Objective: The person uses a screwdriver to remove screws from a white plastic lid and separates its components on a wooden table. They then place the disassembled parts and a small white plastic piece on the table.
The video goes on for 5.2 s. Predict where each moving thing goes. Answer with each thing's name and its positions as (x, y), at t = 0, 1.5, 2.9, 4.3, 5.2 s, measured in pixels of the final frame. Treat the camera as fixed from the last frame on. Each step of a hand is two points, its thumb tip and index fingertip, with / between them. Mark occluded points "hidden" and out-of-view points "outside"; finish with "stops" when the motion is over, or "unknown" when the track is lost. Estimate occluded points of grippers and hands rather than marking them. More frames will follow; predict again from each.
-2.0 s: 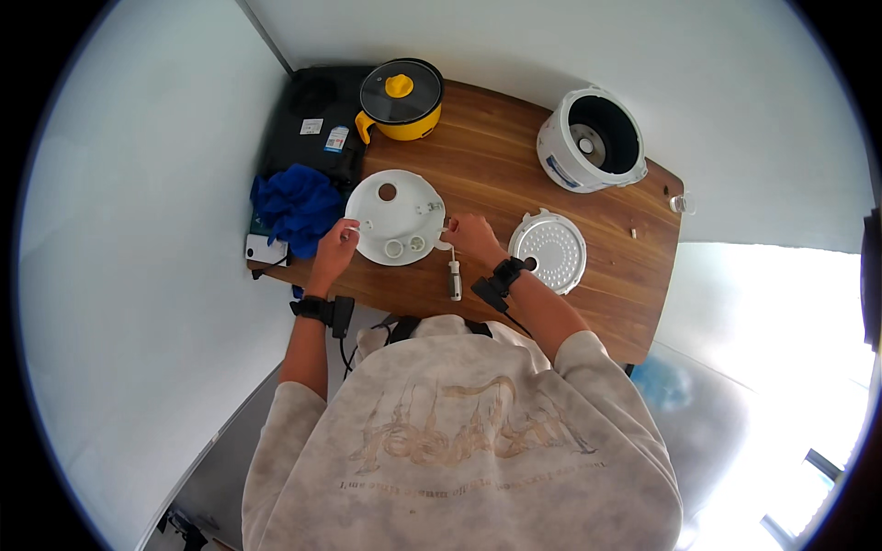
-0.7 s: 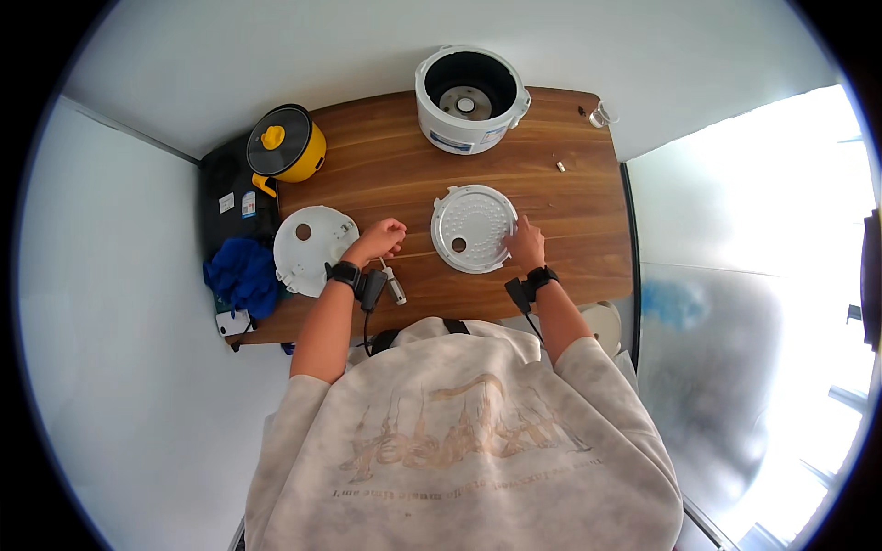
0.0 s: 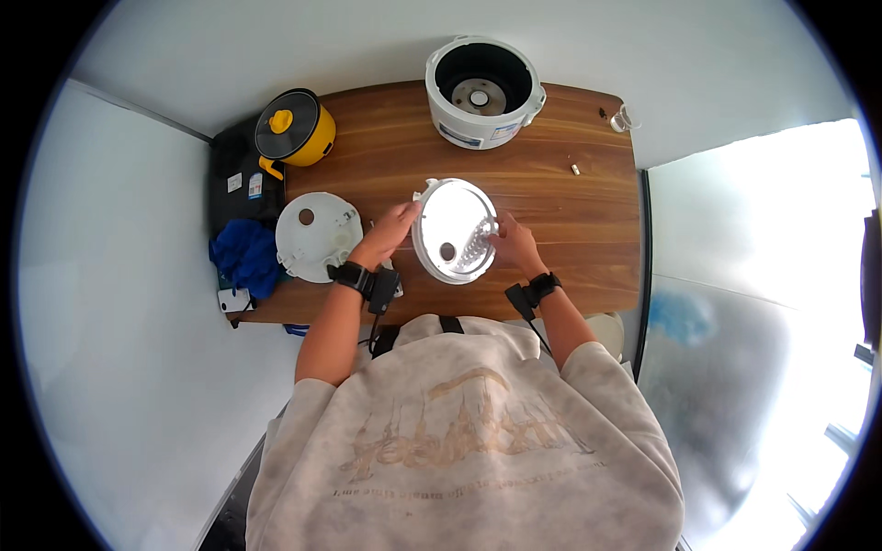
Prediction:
round dimpled metal inner lid with white rim: (455, 230) (337, 268) (392, 254) (441, 267) (441, 267)
screwdriver with gray and white handle: (395, 284) (413, 285) (479, 236) (427, 252) (415, 250)
left hand: (417, 202)/(430, 211) (289, 242)/(308, 239) (359, 241)/(362, 226) (415, 265)/(413, 244) (416, 264)/(415, 248)
right hand: (489, 237)/(496, 224) (406, 271)/(413, 261) (482, 252)/(493, 250) (438, 254)/(449, 239) (429, 254)/(435, 238)

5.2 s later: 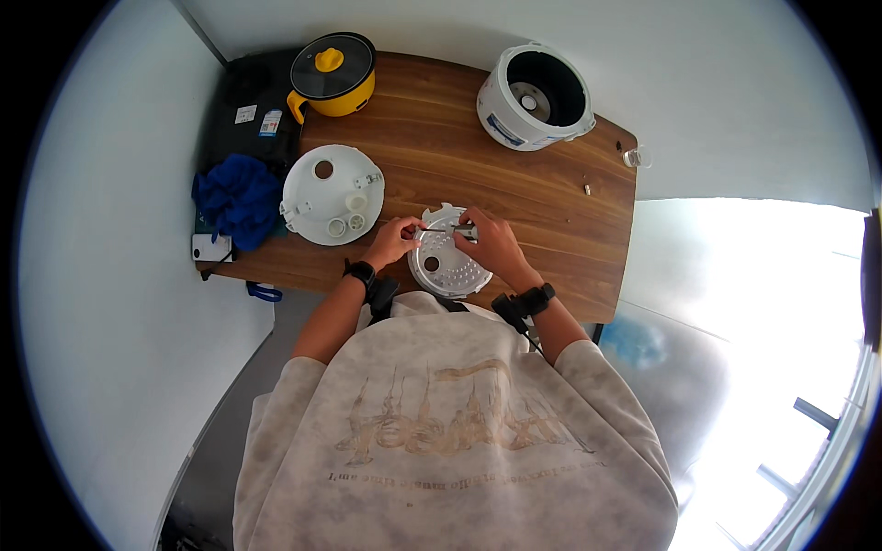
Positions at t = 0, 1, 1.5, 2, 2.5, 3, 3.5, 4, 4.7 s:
screwdriver with gray and white handle: (456, 230) (453, 226) (438, 230) (439, 231) (430, 228) (427, 228) (430, 227) (432, 229) (428, 221)
left hand: (419, 244)/(422, 228) (419, 246)/(422, 228) (420, 243)/(421, 229) (420, 233)/(419, 225) (422, 240)/(412, 230) (424, 246)/(410, 246) (425, 246)/(412, 247) (424, 245)/(412, 240) (425, 246)/(424, 216)
right hand: (457, 236)/(466, 222) (455, 232)/(463, 215) (441, 240)/(445, 218) (436, 241)/(439, 220) (446, 239)/(439, 221) (433, 242)/(434, 227) (423, 233)/(440, 221) (435, 230)/(445, 218) (430, 222)/(436, 208)

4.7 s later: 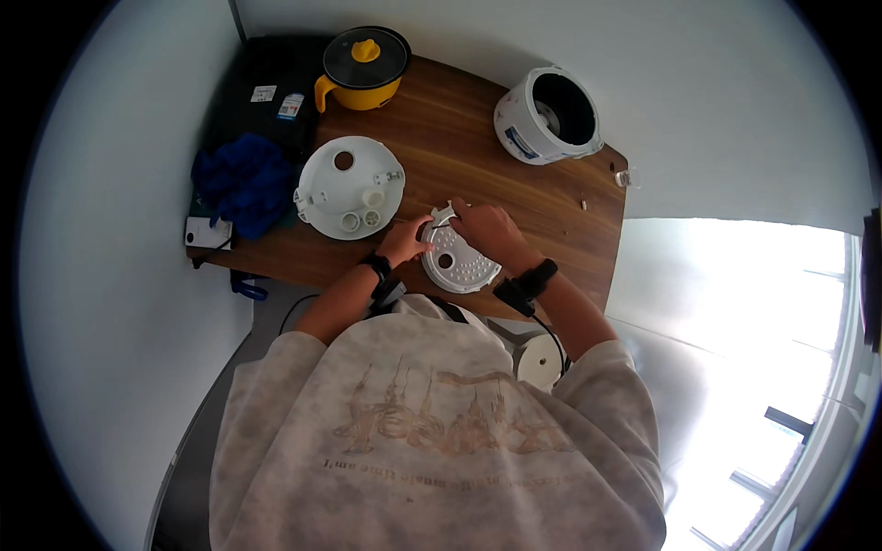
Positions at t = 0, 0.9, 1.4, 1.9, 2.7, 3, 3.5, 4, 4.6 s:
right hand: (453, 222)/(457, 210) (443, 225)/(459, 212) (457, 230)/(457, 214) (449, 224)/(461, 213) (458, 222)/(469, 211) stops

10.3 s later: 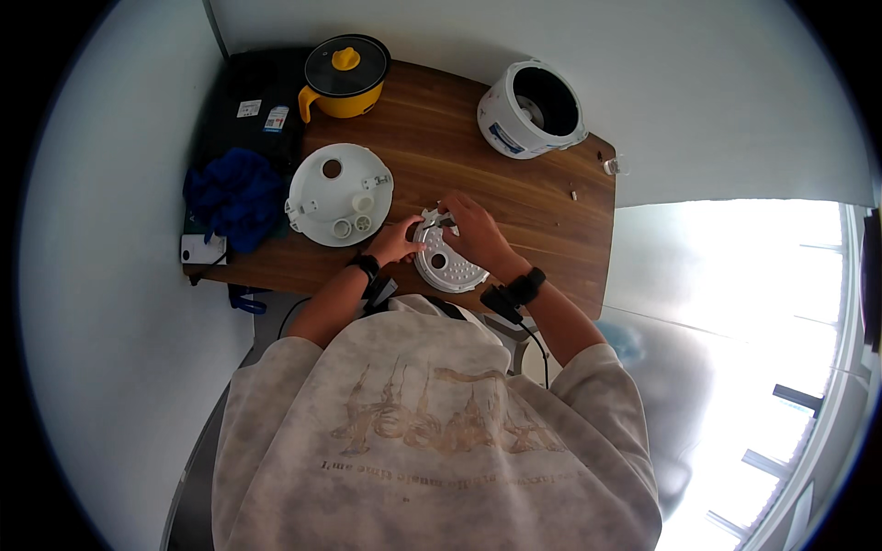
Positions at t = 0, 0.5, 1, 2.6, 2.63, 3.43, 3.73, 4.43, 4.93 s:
screwdriver with gray and white handle: (446, 227) (446, 222) (450, 223) (514, 241) (514, 242) (527, 259) (531, 261) (523, 252) (518, 248)
right hand: (443, 227)/(446, 207) (445, 227)/(451, 207) (448, 226)/(456, 208) (521, 241)/(531, 237) (521, 241)/(532, 237) (537, 253)/(545, 255) (541, 258)/(551, 260) (527, 250)/(539, 251) (524, 244)/(536, 247)

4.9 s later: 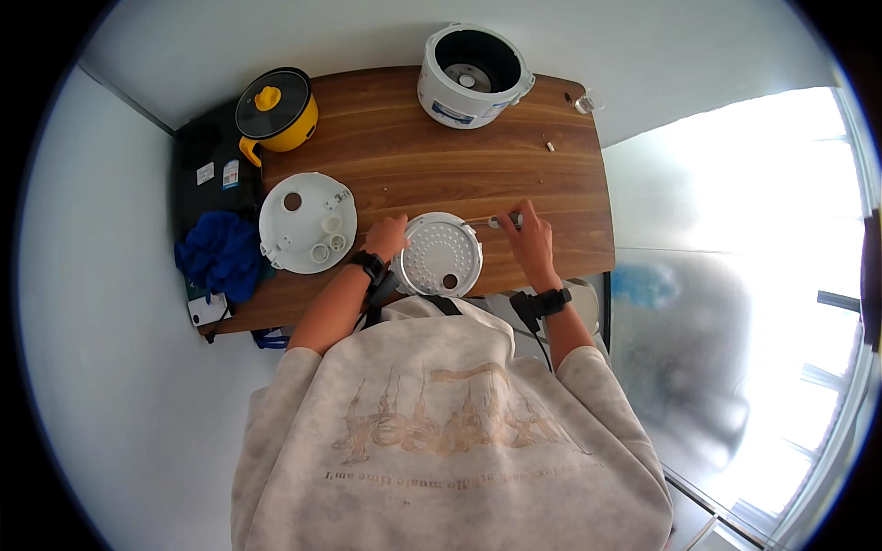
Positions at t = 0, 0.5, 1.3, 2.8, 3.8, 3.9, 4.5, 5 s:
screwdriver with gray and white handle: (496, 220) (492, 226) (500, 226) (483, 211) (487, 220) (493, 225) (495, 243) (495, 242)
right hand: (500, 215)/(515, 214) (494, 222)/(512, 222) (505, 231)/(508, 223) (476, 203)/(484, 193) (486, 222)/(491, 212) (494, 228)/(498, 217) (500, 253)/(500, 238) (499, 250)/(499, 237)

